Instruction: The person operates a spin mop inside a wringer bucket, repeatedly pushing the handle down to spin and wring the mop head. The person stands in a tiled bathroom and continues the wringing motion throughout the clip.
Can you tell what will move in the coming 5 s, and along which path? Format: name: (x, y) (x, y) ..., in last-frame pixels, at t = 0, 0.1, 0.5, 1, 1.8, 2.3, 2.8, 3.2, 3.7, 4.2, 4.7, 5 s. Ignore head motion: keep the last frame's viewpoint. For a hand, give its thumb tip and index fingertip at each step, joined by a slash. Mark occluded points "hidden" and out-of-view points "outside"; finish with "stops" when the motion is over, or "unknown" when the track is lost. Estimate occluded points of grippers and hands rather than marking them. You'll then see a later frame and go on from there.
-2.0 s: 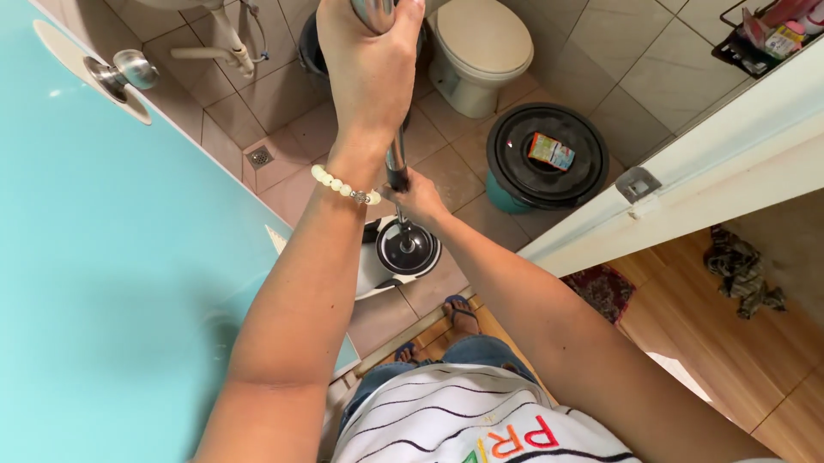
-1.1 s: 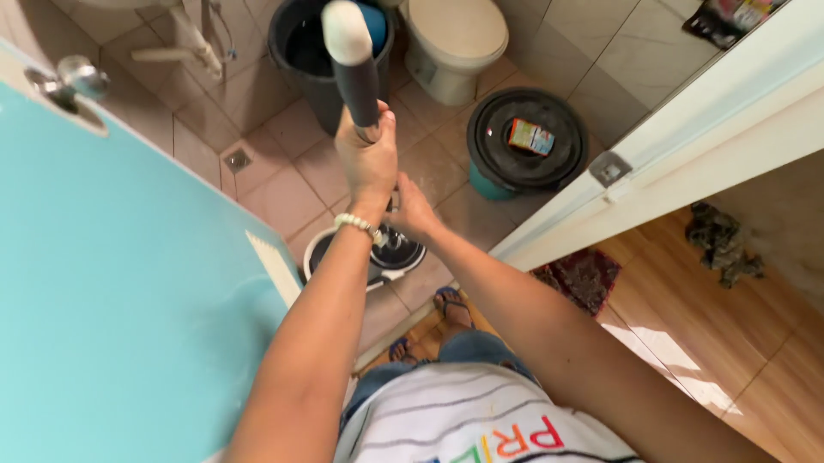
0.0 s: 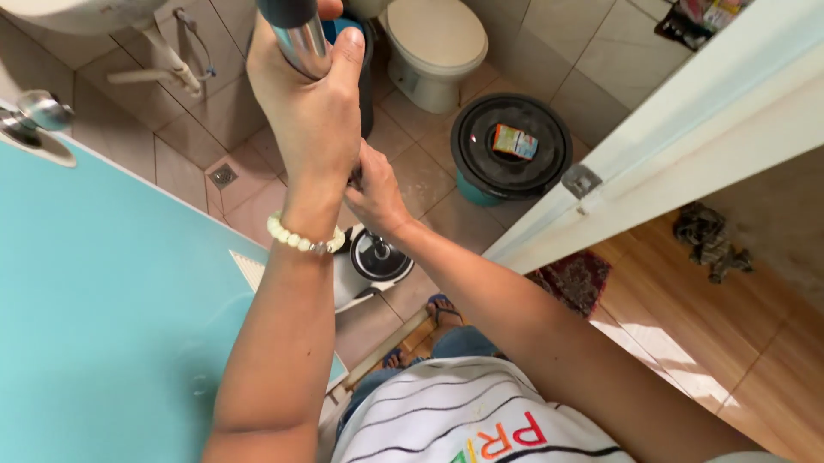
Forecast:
spin mop with metal handle: (353, 177) (353, 179) (346, 192) (331, 202) (339, 199) (353, 195) (338, 196) (351, 189) (335, 192) (352, 188) (344, 189) (348, 195)
left hand: (348, 57)/(331, 43) (346, 55)/(328, 42) (352, 149)/(344, 153) (279, 31)/(259, 39) (312, 68)/(292, 58) (367, 159)/(358, 161) (314, 51)/(293, 47) (366, 155)/(360, 157) (300, 55)/(283, 56) (362, 156)/(357, 156) (318, 61)/(300, 59) (361, 158)/(356, 159)
right hand: (338, 181)/(341, 143) (334, 178)/(341, 141) (337, 215)/(336, 192) (272, 148)/(274, 139) (295, 154)/(297, 138) (338, 210)/(338, 189) (295, 159)/(295, 128) (339, 208)/(338, 188) (293, 181)/(295, 169) (337, 218)/(340, 193) (305, 173)/(306, 158) (339, 218)/(340, 194)

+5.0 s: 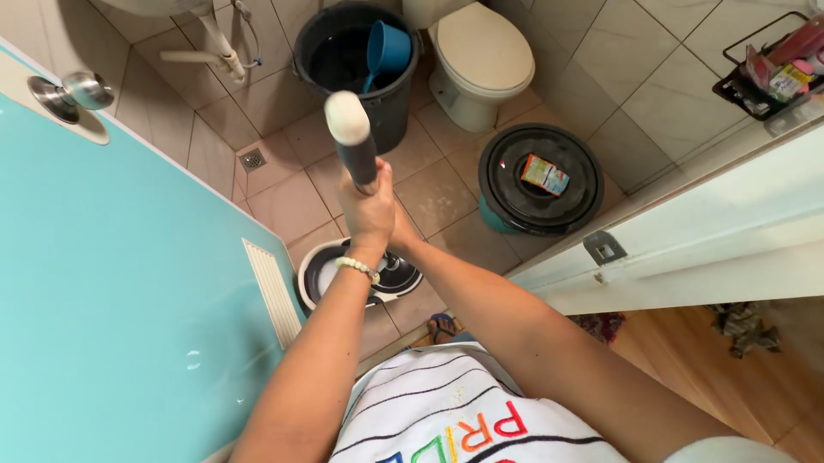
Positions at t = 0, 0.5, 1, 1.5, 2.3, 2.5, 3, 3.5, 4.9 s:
left hand: (386, 161)/(382, 160) (344, 11)/(323, 24) (383, 153)/(378, 153) (347, 24)/(317, 8) (360, 18)/(330, 5) (362, 42)/(336, 33) (390, 140)/(379, 136) (371, 70)/(351, 65) (383, 150)/(373, 150)
right hand: (355, 213)/(360, 190) (315, 148)/(322, 143) (353, 206)/(354, 185) (314, 151)/(317, 143) (320, 146)/(330, 144) (322, 155)/(326, 146) (353, 199)/(358, 182) (338, 165)/(340, 153) (353, 203)/(353, 190)

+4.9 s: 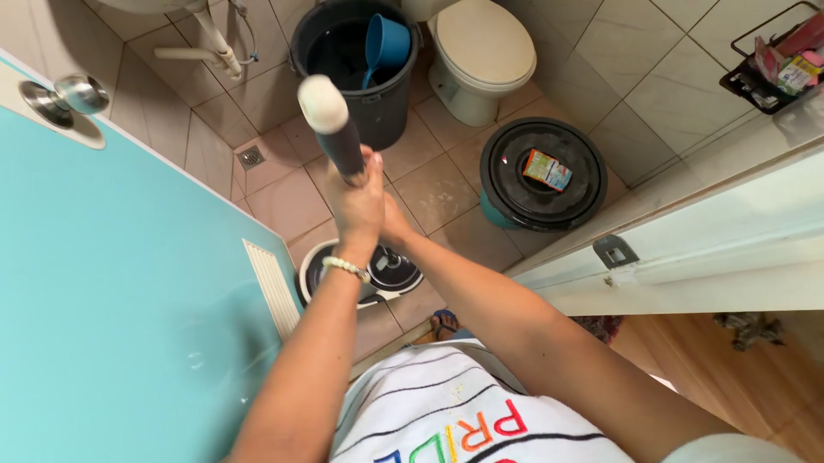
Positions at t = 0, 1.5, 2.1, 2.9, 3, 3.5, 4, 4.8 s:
left hand: (377, 150)/(368, 150) (362, 83)/(338, 70) (364, 73)/(346, 72) (391, 160)/(382, 158) (382, 131)/(372, 129) (359, 77)/(331, 68) (379, 136)/(368, 135) (376, 153)/(364, 156)
right hand: (348, 203)/(349, 190) (333, 173)/(338, 152) (329, 165)/(330, 154) (356, 211)/(357, 194) (346, 191)/(347, 175) (332, 173)/(336, 157) (342, 198)/(341, 178) (347, 216)/(349, 201)

